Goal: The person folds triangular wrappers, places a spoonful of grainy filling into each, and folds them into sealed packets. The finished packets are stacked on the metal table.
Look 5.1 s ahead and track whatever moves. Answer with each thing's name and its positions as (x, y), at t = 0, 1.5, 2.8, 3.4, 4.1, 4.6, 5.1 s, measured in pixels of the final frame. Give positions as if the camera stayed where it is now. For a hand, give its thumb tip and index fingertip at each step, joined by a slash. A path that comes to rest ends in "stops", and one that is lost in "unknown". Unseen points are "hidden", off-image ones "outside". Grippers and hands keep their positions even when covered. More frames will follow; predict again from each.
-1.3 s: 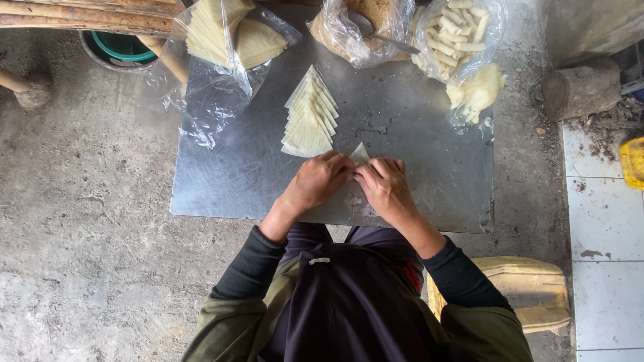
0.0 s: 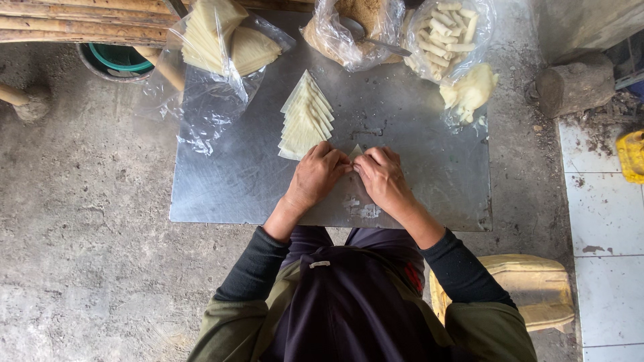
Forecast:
pale triangular wrapper: (355, 158) (356, 137) hidden hidden hidden hidden hidden
pale triangular wrapper: (302, 141) (302, 141) (302, 141) (300, 132) (380, 105) (348, 153) (354, 162)
left hand: (349, 168)/(343, 161) (293, 144)/(287, 136) (282, 142)/(272, 132) (283, 146)/(279, 142) (296, 149)/(288, 136) (334, 162)/(327, 152) (338, 165)/(332, 157)
right hand: (353, 168)/(356, 163) (356, 153)/(360, 122) (300, 167)/(302, 151) (303, 147)/(303, 145) (391, 87)/(387, 94) (346, 173)/(347, 166) (388, 60)/(405, 41)

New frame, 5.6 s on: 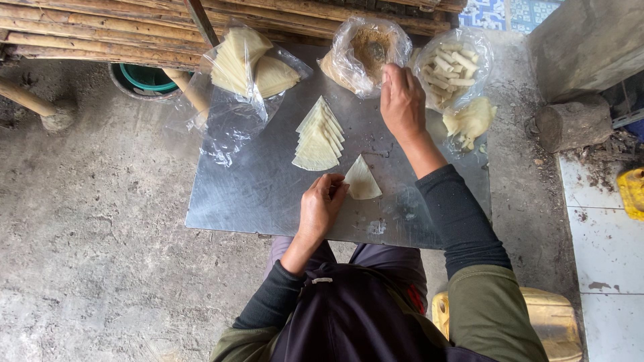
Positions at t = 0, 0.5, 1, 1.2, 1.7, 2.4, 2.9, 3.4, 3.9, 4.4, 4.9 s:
metal spoon: (383, 62) (393, 68) (395, 66) (400, 67) (398, 170) (388, 189) (423, 125) (382, 70) stops
right hand: (387, 73)/(387, 67) (412, 69)/(406, 68) (414, 73)/(408, 70) (425, 76)/(419, 72) (438, 174)/(429, 172) (414, 204)/(408, 199) (463, 141)/(456, 136) (402, 91)/(429, 70) (377, 201)/(376, 193) (374, 195)/(375, 189) (372, 189)/(371, 181)

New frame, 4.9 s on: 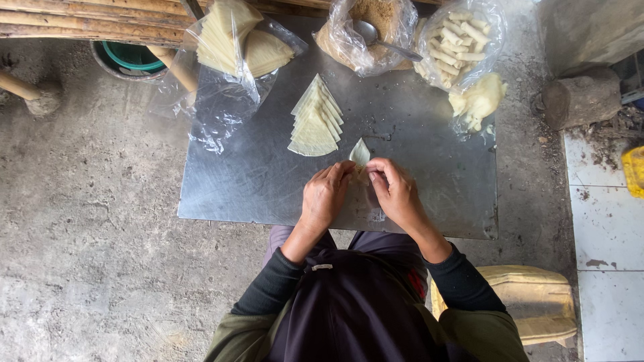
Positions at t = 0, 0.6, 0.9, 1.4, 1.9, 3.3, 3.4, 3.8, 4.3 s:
left hand: (350, 175)/(350, 164) (350, 177)/(354, 168) (353, 185)/(355, 170) (352, 184)/(355, 168) (347, 169)/(352, 161) (349, 165)/(347, 157) (351, 163)/(348, 156) (351, 160)/(348, 155) (353, 155)/(348, 148)
right hand: (372, 173)/(371, 165) (365, 181)/(362, 173) (367, 184)/(361, 176) (366, 179)/(362, 173) (364, 171)/(362, 163) (357, 169)/(359, 164) (357, 166)/(359, 162) (360, 164)/(363, 159) (366, 159)/(368, 155)

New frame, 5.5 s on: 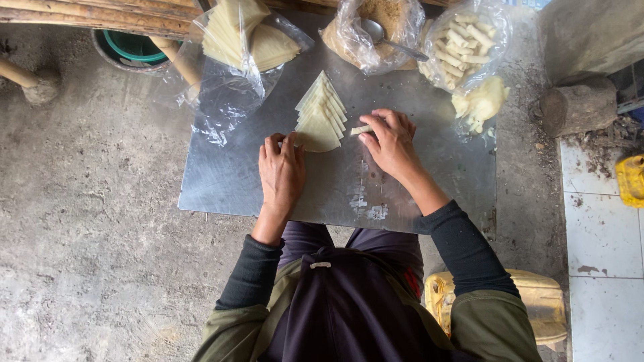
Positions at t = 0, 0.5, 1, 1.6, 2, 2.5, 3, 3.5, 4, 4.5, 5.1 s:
metal spoon: (389, 43) (389, 43) (389, 43) (389, 43) (389, 43) (389, 43) (388, 42) (396, 43) (407, 38) (413, 101) (389, 167)
pale triangular wrapper: (318, 135) (318, 135) (318, 135) (350, 112) (364, 135) (357, 163) stops
left hand: (300, 148)/(291, 134) (297, 143)/(291, 139) (306, 139)/(298, 133) (317, 142)/(315, 131) (335, 155)/(334, 149) (340, 161)/(334, 153) (342, 162)/(335, 155) (344, 162)/(337, 157) (342, 163)/(335, 156) (339, 162)/(332, 157) (334, 159)/(330, 156)
right hand: (360, 138)/(363, 118) (450, 67)/(453, 66) (331, 148)/(339, 131) (356, 108)/(356, 106) (361, 151)/(361, 143) (378, 144)/(388, 130) (392, 50)/(395, 37) (405, 48)/(402, 39) (433, 47)/(425, 41) (461, 113)/(452, 109) (421, 179)/(413, 173)

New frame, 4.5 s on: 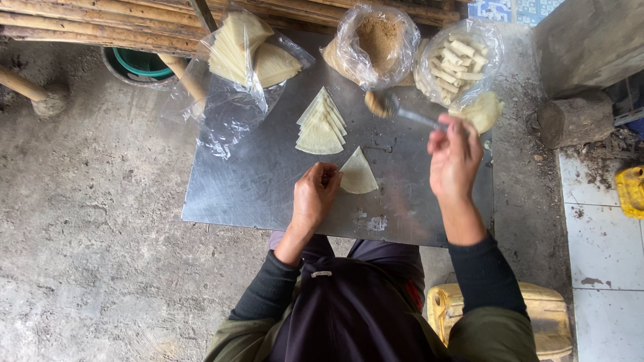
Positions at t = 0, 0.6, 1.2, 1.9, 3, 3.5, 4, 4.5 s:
metal spoon: (411, 115) (388, 179) (404, 168) (385, 66) stops
left hand: (339, 174)/(333, 169) (334, 171)/(330, 168) (337, 173)/(334, 169) (341, 176)/(337, 169) (344, 183)/(341, 170) (346, 184)/(342, 172) (349, 186)/(346, 173) (350, 186)/(349, 174)
right hand: (458, 127)/(448, 122) (420, 191)/(412, 184) (439, 180)/(430, 176) (405, 86)/(421, 66) (369, 195)/(379, 186) (372, 192)/(378, 190) (378, 180)/(376, 172) (364, 188)/(365, 176)

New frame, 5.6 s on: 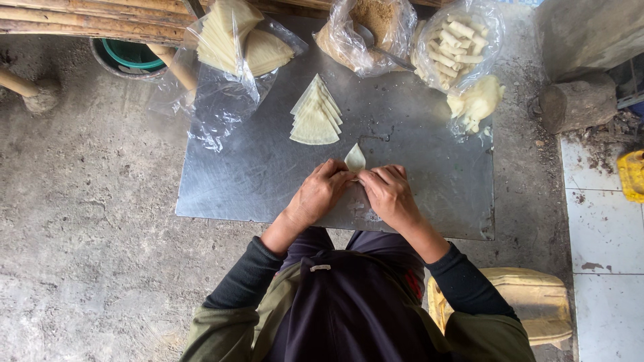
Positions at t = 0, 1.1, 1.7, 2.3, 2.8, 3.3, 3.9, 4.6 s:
pale triangular wrapper: (355, 165) (354, 165) (354, 165) (353, 165) (352, 164) (351, 154) (359, 142) (357, 129)
left hand: (351, 185)/(353, 173) (347, 177)/(347, 173) (347, 170)/(344, 166) (347, 167)/(343, 163) (345, 166)/(342, 161) (345, 148)/(339, 147) (302, 125)/(298, 124) (309, 129)/(305, 128)
right hand: (364, 180)/(361, 173) (357, 179)/(358, 174) (353, 179)/(358, 170) (357, 177)/(360, 171) (358, 174)/(360, 169) (352, 167)/(362, 142) (361, 151)/(362, 135) (361, 135)/(363, 125)

